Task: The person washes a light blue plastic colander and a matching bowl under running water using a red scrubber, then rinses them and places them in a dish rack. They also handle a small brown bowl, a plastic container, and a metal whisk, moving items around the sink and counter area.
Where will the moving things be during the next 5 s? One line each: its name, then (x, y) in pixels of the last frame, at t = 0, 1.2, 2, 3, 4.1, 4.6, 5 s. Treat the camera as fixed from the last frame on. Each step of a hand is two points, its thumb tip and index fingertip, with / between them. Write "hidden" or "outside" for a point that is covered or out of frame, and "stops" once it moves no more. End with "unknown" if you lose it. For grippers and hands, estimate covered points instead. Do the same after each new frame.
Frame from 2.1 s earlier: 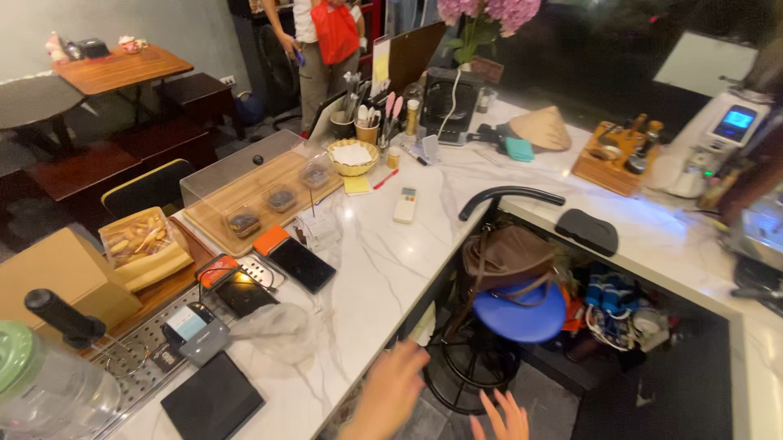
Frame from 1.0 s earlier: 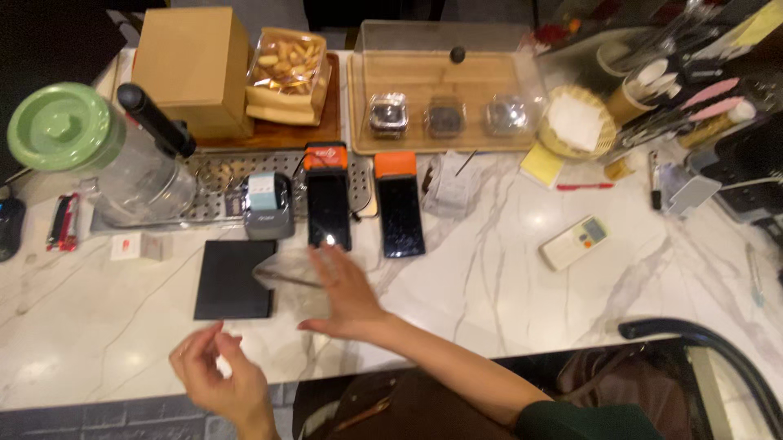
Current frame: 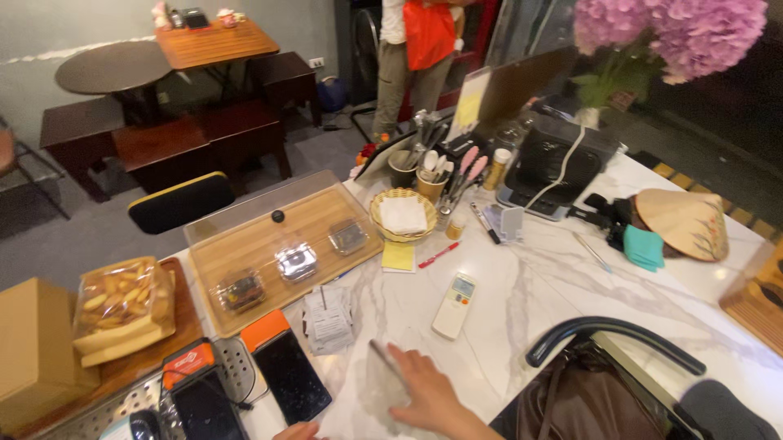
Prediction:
clear plastic bag with straw: (382, 381) (386, 299) stops
white remote control: (454, 306) (458, 299) (463, 293) (477, 262) stops
left hand: (328, 423)/(318, 408) (338, 424)/(328, 397) (362, 435)/(349, 408) (341, 423)/(332, 413) (312, 348)/(256, 337) (358, 354)/(322, 341) (387, 368)/(369, 360)
right hand: (394, 416)/(391, 346) (420, 316)/(445, 291) (439, 316)/(463, 278) (422, 387)/(425, 366) (416, 395)/(418, 370) (411, 402)/(413, 379) (410, 387)/(411, 370)

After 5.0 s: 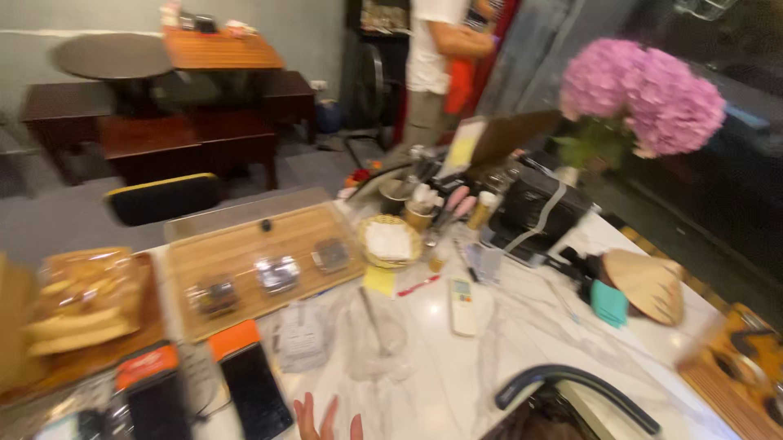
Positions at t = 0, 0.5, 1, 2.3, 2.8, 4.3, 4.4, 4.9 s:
left hand: (355, 411)/(337, 401) outside unknown
right hand: (376, 435)/(380, 416) outside outside unknown

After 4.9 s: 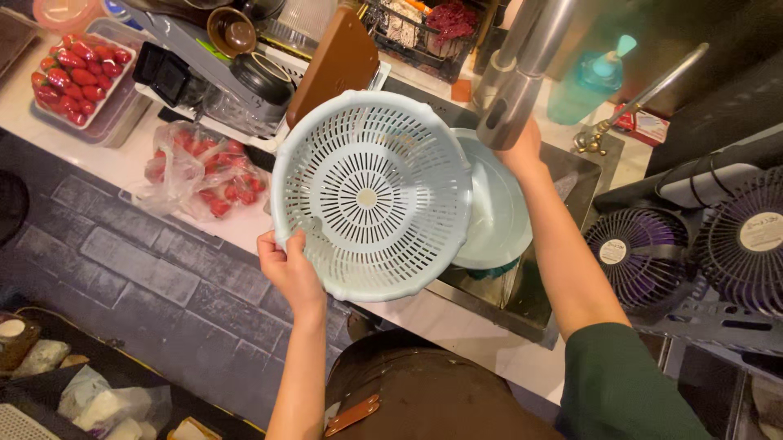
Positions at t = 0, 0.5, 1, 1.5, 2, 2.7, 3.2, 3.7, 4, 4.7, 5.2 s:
light blue plastic colander: (371, 196) (408, 183) (497, 174) (474, 198) (472, 177) (476, 206) (516, 192) (480, 175) (412, 151) (375, 111) (369, 144)
left hand: (298, 231)/(290, 238) (350, 172)/(340, 180) (409, 167)/(410, 156) (413, 194)/(408, 174) (399, 195)/(393, 173) (427, 175)/(431, 161) (485, 117)/(488, 86) (408, 134)/(425, 138) (344, 115)/(357, 114) (306, 91)/(322, 80) (312, 149)/(317, 137)
right hand: (490, 125)/(493, 110) (495, 183)/(460, 182) (586, 182)/(563, 166) (550, 215)/(531, 208) (538, 194)/(568, 162) (494, 206)/(488, 196) (590, 171)/(562, 168) (568, 178)/(533, 167) (524, 126)/(511, 125) (537, 167)/(533, 154) (510, 233)/(513, 218)

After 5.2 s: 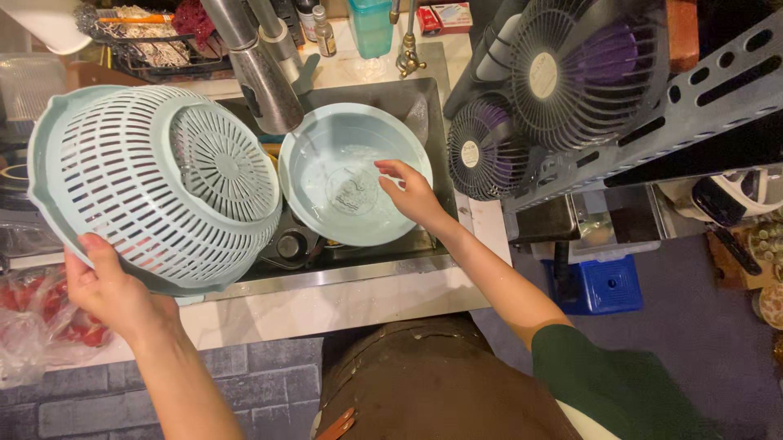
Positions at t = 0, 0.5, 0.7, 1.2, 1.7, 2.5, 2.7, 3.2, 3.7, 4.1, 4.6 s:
light blue plastic colander: (159, 189) (165, 177) (190, 185) (6, 155) (50, 110) outside outside outside stops
light blue plastic bowl: (355, 175) (355, 175) (355, 175) (355, 175) (355, 175) (355, 175) (355, 175) (355, 175) (367, 174) (355, 163) (357, 158)
left hand: (89, 234)/(93, 216) (143, 262)/(135, 248) (170, 262)/(159, 246) outside outside outside outside outside (349, 89)/(335, 58) (339, 139)/(342, 137) (324, 143)/(329, 139)
right hand: (380, 181)/(376, 165) (362, 208)/(355, 192) (350, 217)/(341, 202) (335, 212)/(328, 199) (355, 208)/(355, 190) (351, 220)/(352, 203) (355, 223)/(355, 205) (397, 190)/(400, 176) (423, 203)/(453, 195) (417, 194)/(422, 182) (422, 195)/(430, 196)

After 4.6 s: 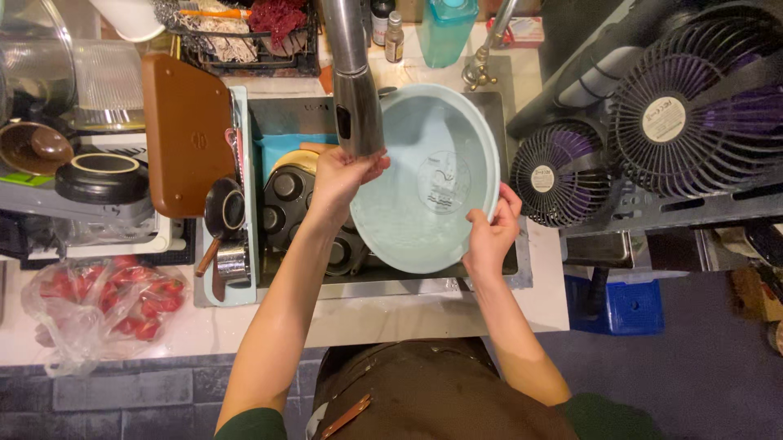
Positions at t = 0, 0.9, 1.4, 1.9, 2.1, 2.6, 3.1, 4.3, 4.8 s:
light blue plastic bowl: (425, 178) (474, 180) (405, 215) (417, 206) (433, 198) (465, 189) (398, 211) (381, 215) (376, 197)
red mesh scrubber: (278, 18) (278, 18) (278, 18) (278, 18) (278, 18) (289, 19) (346, 131) (394, 237) (444, 212)
left hand: (379, 154)/(382, 149) (306, 40)/(303, 27) (401, 118)/(402, 109) (404, 86)/(395, 84) (336, 26)/(339, 26) (290, 20)/(273, 21) (336, 121)/(332, 129) (380, 251)/(391, 239) (443, 223)/(443, 214)
right hand: (470, 213)/(480, 216) (500, 240)/(506, 258) (483, 232)/(477, 222) (486, 234)/(489, 221) (482, 238)/(492, 251) (480, 257)/(486, 270) (470, 223)/(468, 216) (471, 228)/(466, 218) (462, 213)/(458, 214)

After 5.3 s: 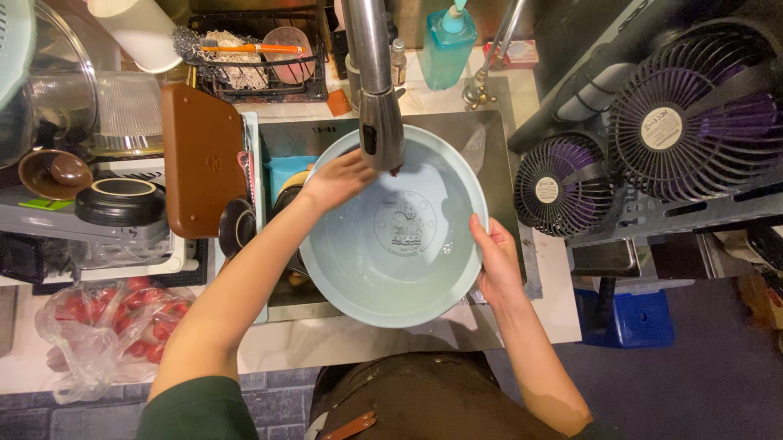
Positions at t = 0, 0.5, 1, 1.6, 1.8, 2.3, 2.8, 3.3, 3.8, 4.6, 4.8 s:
light blue plastic bowl: (394, 226) (379, 233) (395, 224) (425, 229) (410, 233) (414, 220) (435, 220) (431, 223) (432, 209) (447, 176) (444, 170)
red mesh scrubber: (394, 170) (437, 210) (456, 249) (385, 175) (442, 160) (427, 295) (307, 43) (298, 52) stops
left hand: (361, 181)/(378, 165) (433, 193)/(447, 198) (453, 246)/(461, 239) (378, 184)/(384, 167) (430, 172)/(440, 162) (422, 293)/(429, 284) (310, 35)/(292, 6) (400, 119)/(399, 107) (373, 174)/(382, 161) (383, 167)/(393, 165) (356, 170)/(362, 162)
right hand: (478, 215)/(468, 219) (452, 228)/(446, 239) (474, 223)/(460, 233) (506, 201)/(501, 211) (485, 198)/(473, 197) (486, 211)/(488, 212) (505, 218)/(512, 231) (502, 225)/(505, 246) (492, 213)/(504, 242) (482, 203)/(503, 236) (482, 200)/(502, 236)

